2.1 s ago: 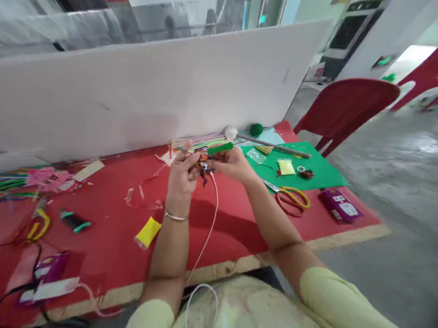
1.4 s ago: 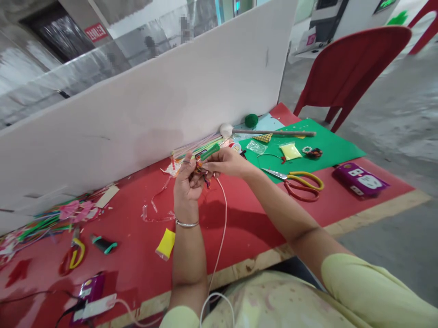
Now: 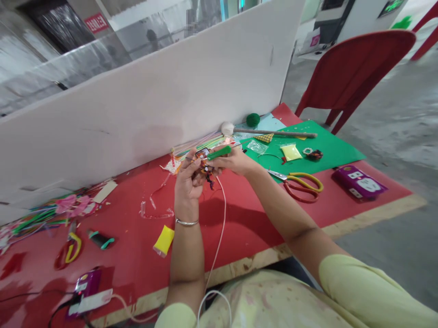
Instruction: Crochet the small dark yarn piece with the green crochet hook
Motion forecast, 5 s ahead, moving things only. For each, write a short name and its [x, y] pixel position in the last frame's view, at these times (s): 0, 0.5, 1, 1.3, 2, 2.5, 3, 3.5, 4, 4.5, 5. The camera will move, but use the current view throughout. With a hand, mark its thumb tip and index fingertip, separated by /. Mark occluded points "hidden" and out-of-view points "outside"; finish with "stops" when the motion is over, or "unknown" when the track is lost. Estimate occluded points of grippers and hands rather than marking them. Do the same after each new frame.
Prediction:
green crochet hook: [219, 153] [220, 154] [223, 162] [222, 160] [224, 157] [229, 161] [219, 171] [224, 160] [225, 166] [225, 160] [219, 173]
small dark multicolored yarn piece: [207, 172] [207, 173] [202, 173] [200, 173] [205, 179] [204, 181] [195, 182] [201, 183] [195, 181] [196, 179] [194, 175]
left hand: [201, 160]/[197, 152] [202, 159]/[195, 150] [202, 162]/[178, 143] [200, 167]/[187, 146] [204, 178]/[201, 156] [203, 174]/[196, 155] [193, 175]/[193, 159] [195, 181]/[198, 167] [195, 177]/[196, 163] [196, 175]/[197, 162] [192, 167]/[188, 156]
right hand: [205, 165]/[210, 165] [204, 164]/[209, 162] [199, 156]/[207, 167] [200, 157]/[207, 170] [207, 158]/[214, 171] [208, 165]/[213, 175] [199, 178]/[196, 177] [206, 164]/[211, 177] [202, 170]/[209, 181] [203, 161]/[208, 173] [199, 169]/[201, 173]

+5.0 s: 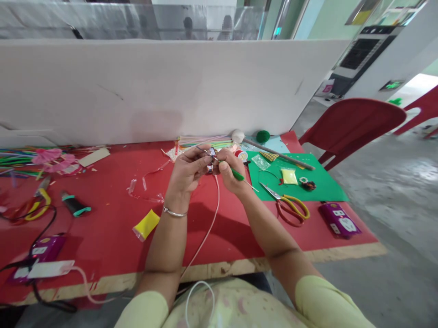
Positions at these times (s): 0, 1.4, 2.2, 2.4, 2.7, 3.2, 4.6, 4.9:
green crochet hook: [235, 173] [234, 170] [241, 172] [245, 169] [244, 168] [239, 165] [249, 169] [247, 166]
small dark multicolored yarn piece: [211, 167] [205, 173] [203, 175] [203, 178] [203, 177] [208, 172] [203, 177] [216, 170]
left hand: [213, 159]/[210, 147] [207, 162]/[208, 152] [204, 165]/[206, 156] [204, 168]/[208, 159] [205, 167]/[208, 158] [209, 165]/[210, 153] [206, 169]/[212, 161] [215, 162]/[214, 148]
right hand: [221, 162]/[216, 167] [220, 170]/[210, 165] [218, 169]/[210, 169] [220, 167]/[214, 172] [221, 165]/[214, 172] [222, 157]/[213, 170] [226, 171]/[222, 174] unknown

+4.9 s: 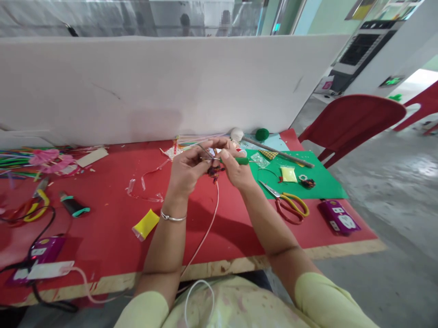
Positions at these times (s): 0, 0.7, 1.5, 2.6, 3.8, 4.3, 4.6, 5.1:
green crochet hook: [245, 164] [241, 157] [237, 168] [239, 164] [245, 165] [244, 166] [237, 165] [239, 156]
left hand: [213, 161]/[213, 147] [220, 170]/[220, 159] [212, 163]/[214, 155] [213, 159]/[210, 141] [216, 159]/[209, 138] [215, 159]/[207, 138] [216, 160]/[208, 137] [219, 171]/[220, 155]

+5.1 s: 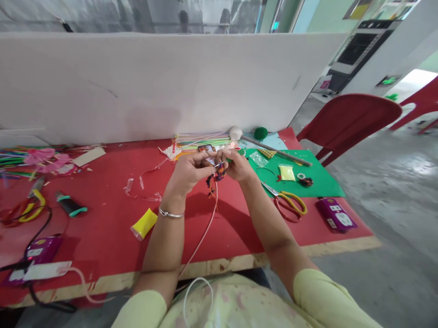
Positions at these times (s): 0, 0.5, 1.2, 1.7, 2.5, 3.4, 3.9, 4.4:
green crochet hook: [238, 155] [243, 157] [228, 186] [236, 192] [228, 177] [226, 157] [226, 161] [229, 168]
small dark multicolored yarn piece: [215, 176] [213, 171] [204, 173] [189, 196] [198, 174] [192, 170] [193, 170] [193, 175]
left hand: [218, 170]/[219, 154] [213, 167]/[217, 157] [207, 168]/[209, 155] [193, 189]/[199, 180] [200, 163]/[200, 146] [188, 166]/[193, 153] [195, 163]/[193, 150] [195, 167]/[197, 153]
right hand: [224, 148]/[225, 164] [223, 154]/[220, 165] [207, 184]/[208, 172] [200, 194]/[202, 198] [212, 157]/[204, 169] [207, 148]/[203, 162] [205, 152]/[202, 165] [206, 163]/[201, 170]

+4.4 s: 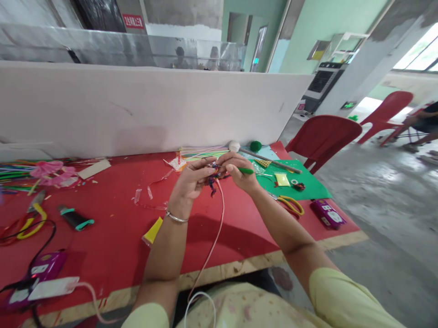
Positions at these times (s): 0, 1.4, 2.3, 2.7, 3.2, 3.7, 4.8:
green crochet hook: [244, 170] [238, 175] [244, 166] [237, 178] [235, 165] [251, 158] [238, 186]
left hand: [217, 171]/[216, 160] [213, 172]/[215, 163] [220, 176]/[223, 165] [219, 168]/[215, 155] [225, 176]/[221, 174] [223, 177]/[223, 172] [226, 172]/[224, 164]
right hand: [226, 167]/[219, 174] [227, 166]/[217, 173] [230, 160]/[224, 171] [232, 163]/[220, 170] [232, 153]/[232, 173] [234, 157]/[231, 171] [222, 180]/[225, 178]

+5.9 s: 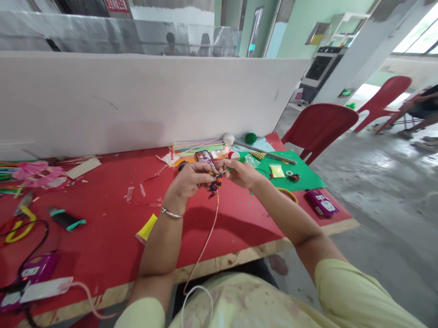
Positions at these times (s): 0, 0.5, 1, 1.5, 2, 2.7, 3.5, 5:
green crochet hook: [239, 162] [245, 162] [238, 183] [232, 183] [239, 182] [249, 172] [245, 171] [236, 176]
small dark multicolored yarn piece: [214, 184] [212, 181] [215, 167] [218, 167] [218, 175] [223, 175] [216, 178] [214, 179]
left hand: [217, 179]/[216, 174] [215, 176]/[213, 173] [218, 167]/[216, 158] [223, 164]/[216, 153] [223, 172]/[223, 160] [227, 171]/[227, 161] [219, 170]/[219, 162] [215, 169]/[218, 155]
right hand: [223, 161]/[223, 172] [227, 160]/[222, 171] [223, 171]/[223, 173] [218, 176]/[220, 167] [222, 176]/[223, 173] [237, 161]/[226, 167] [229, 162]/[221, 171] [229, 167]/[217, 171]

